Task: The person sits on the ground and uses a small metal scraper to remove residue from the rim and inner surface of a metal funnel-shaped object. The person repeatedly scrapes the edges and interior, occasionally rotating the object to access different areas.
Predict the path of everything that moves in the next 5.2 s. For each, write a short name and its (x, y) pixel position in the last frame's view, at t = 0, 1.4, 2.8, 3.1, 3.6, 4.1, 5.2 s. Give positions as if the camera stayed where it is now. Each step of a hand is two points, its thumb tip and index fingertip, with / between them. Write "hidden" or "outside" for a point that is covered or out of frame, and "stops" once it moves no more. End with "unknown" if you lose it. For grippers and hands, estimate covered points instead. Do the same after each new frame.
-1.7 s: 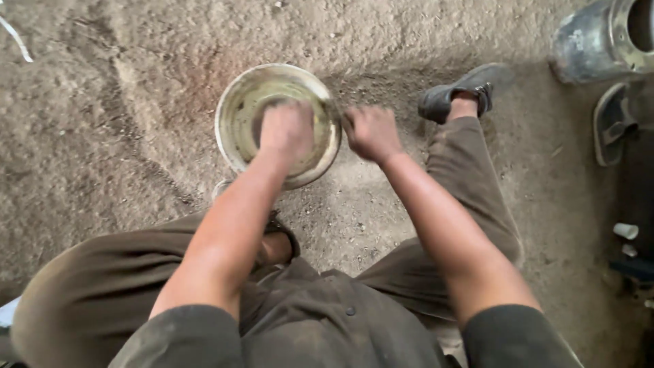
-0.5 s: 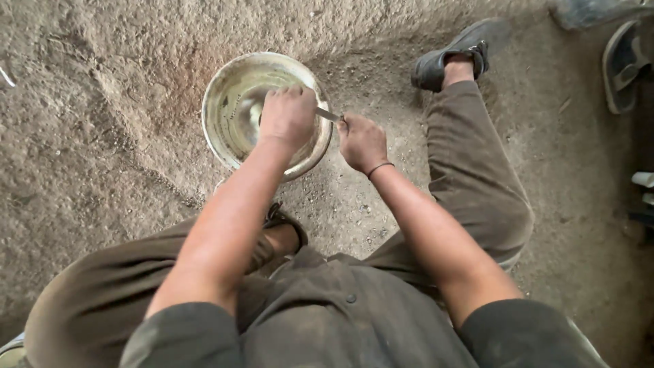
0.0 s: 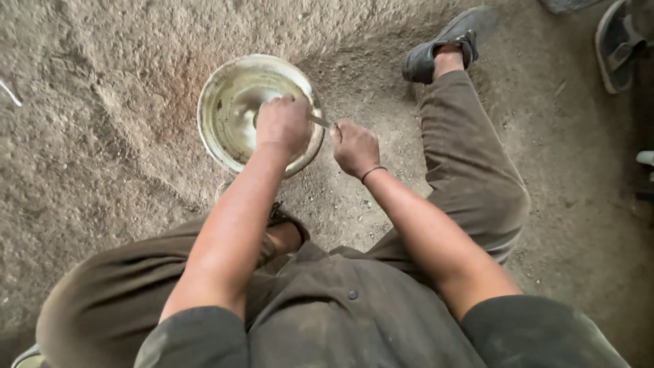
metal scraper with yellow handle: (327, 125) (360, 88) (369, 125) (368, 124) (366, 143) (363, 145) (366, 139)
left hand: (302, 116)/(301, 116) (91, 131)/(80, 134) (82, 127)/(70, 130) (121, 130)/(99, 109) (126, 140)/(110, 127) (156, 159)/(149, 152) (151, 151)/(139, 141)
right hand: (333, 128)/(337, 131) (331, 91)/(334, 90) (343, 119)/(347, 120) (341, 119)/(347, 119) (337, 134)/(338, 133) stops

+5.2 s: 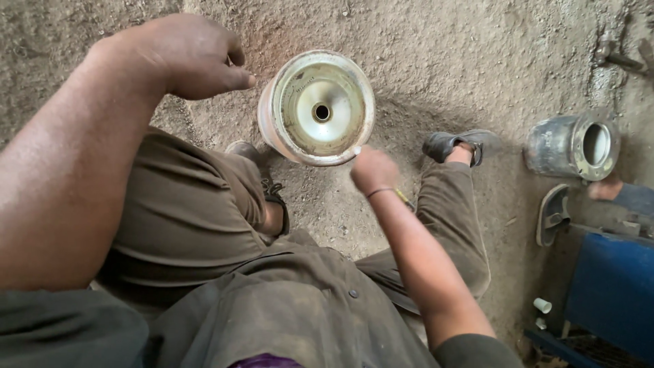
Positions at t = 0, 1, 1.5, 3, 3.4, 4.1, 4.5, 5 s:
metal scraper with yellow handle: (382, 178) (376, 179) (377, 180) (396, 162) (396, 165) (395, 169) (399, 165) (394, 168)
right hand: (360, 159)/(358, 161) (359, 168)/(356, 168) (359, 165)/(356, 164) (374, 140)/(375, 142) (375, 145)/(374, 146) (374, 157)/(371, 157) (378, 147)/(378, 148) (368, 148)/(369, 151)

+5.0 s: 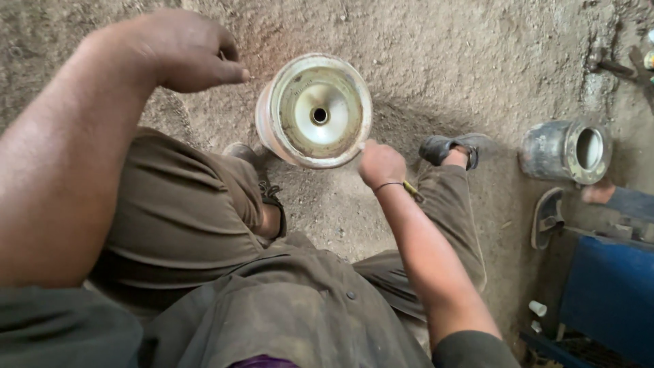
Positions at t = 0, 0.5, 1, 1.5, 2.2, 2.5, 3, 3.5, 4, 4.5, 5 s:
round metal drum with funnel-shaped top: (318, 112) (318, 112) (318, 112) (318, 112) (318, 112) (318, 112) (318, 112) (318, 113) (324, 130) (333, 130) (333, 130)
metal scraper with yellow handle: (390, 171) (333, 173) (332, 172) (347, 174) (338, 176) (335, 176) (318, 174) (342, 205) (373, 159) (397, 183) (396, 187)
left hand: (242, 75)/(226, 60) (245, 74)/(230, 62) (247, 76)/(230, 64) (248, 79)/(232, 63) (250, 82)/(238, 68) (251, 83)/(238, 70) (250, 73)/(235, 58) (295, 52)/(278, 31) (271, 128)/(265, 131) (300, 49)/(285, 38) (230, 70)/(214, 57)
right hand: (364, 151)/(365, 154) (335, 174)/(333, 172) (332, 174)/(329, 175) (336, 176)/(330, 174) (328, 176)/(329, 175) (325, 177)/(327, 176) (319, 178)/(320, 177) (338, 167)/(331, 176) (368, 150)/(368, 156) (378, 172)/(374, 172) (378, 170)/(375, 170)

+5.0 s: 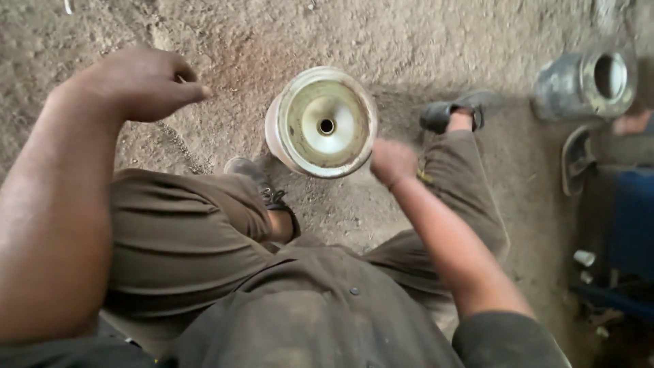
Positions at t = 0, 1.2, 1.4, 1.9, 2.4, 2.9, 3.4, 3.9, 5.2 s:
metal scraper with yellow handle: (401, 165) (408, 161) (409, 162) (408, 169) (405, 169) (408, 171) (400, 178) (394, 188) (396, 183)
left hand: (203, 91)/(188, 82) (213, 89)/(198, 77) (212, 91)/(196, 85) (212, 90)/(198, 81) (213, 89)/(194, 77) stops
right hand: (379, 152)/(376, 153) (381, 147)/(380, 149) (383, 157)/(380, 159) (382, 158)/(380, 158) (381, 156)/(378, 158) (376, 162)/(374, 163) (376, 169)/(371, 171) (370, 171)/(367, 174) (370, 169)/(368, 170)

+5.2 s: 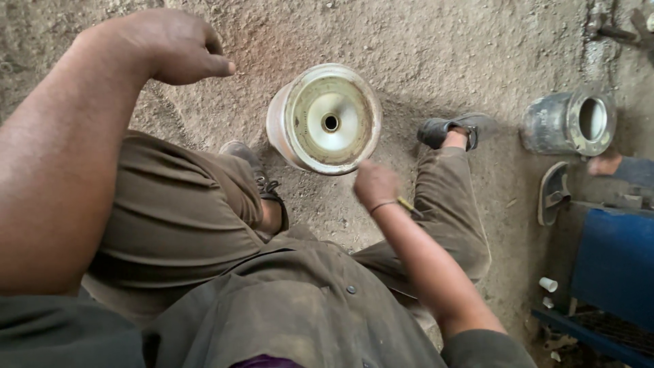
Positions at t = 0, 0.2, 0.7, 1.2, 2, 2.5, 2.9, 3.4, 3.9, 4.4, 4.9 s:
metal scraper with yellow handle: (388, 191) (393, 187) (376, 196) (385, 191) (390, 185) (392, 187) (379, 190) (377, 201) (375, 199) (344, 185) (361, 182)
right hand: (366, 174)/(363, 175) (365, 172)/(360, 172) (359, 176)/(355, 177) (363, 171)/(362, 174) (365, 173)/(362, 175) (365, 173)/(361, 174) (361, 176)/(358, 177) (360, 180)/(357, 180) (351, 180)/(348, 180) (346, 184)/(343, 186) (348, 179)/(345, 178)

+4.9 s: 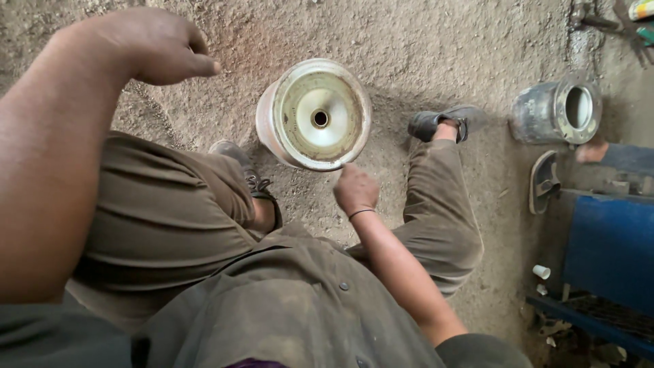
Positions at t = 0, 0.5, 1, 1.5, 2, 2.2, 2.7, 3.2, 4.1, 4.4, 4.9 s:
metal scraper with yellow handle: (353, 178) (337, 184) (362, 166) (357, 173) (348, 181) (351, 179) (345, 183) (324, 187) (324, 208) (322, 188) (361, 187)
left hand: (214, 67)/(199, 53) (214, 60)/(194, 44) (212, 64)/(190, 48) (209, 64)/(189, 48) (207, 66)/(187, 51) (204, 66)/(184, 55) (195, 67)/(173, 51) (197, 65)/(174, 50) (201, 73)/(182, 62) (206, 73)/(186, 61) (202, 64)/(183, 54)
right hand: (340, 175)/(337, 174) (337, 177)/(337, 181) (355, 165)/(353, 167) (353, 168)/(353, 173) (347, 172)/(346, 173) (347, 174)/(345, 176) (339, 174)/(336, 176) (324, 177)/(323, 179) (319, 177)/(316, 180) (314, 179)/(316, 181) (354, 150)/(354, 160)

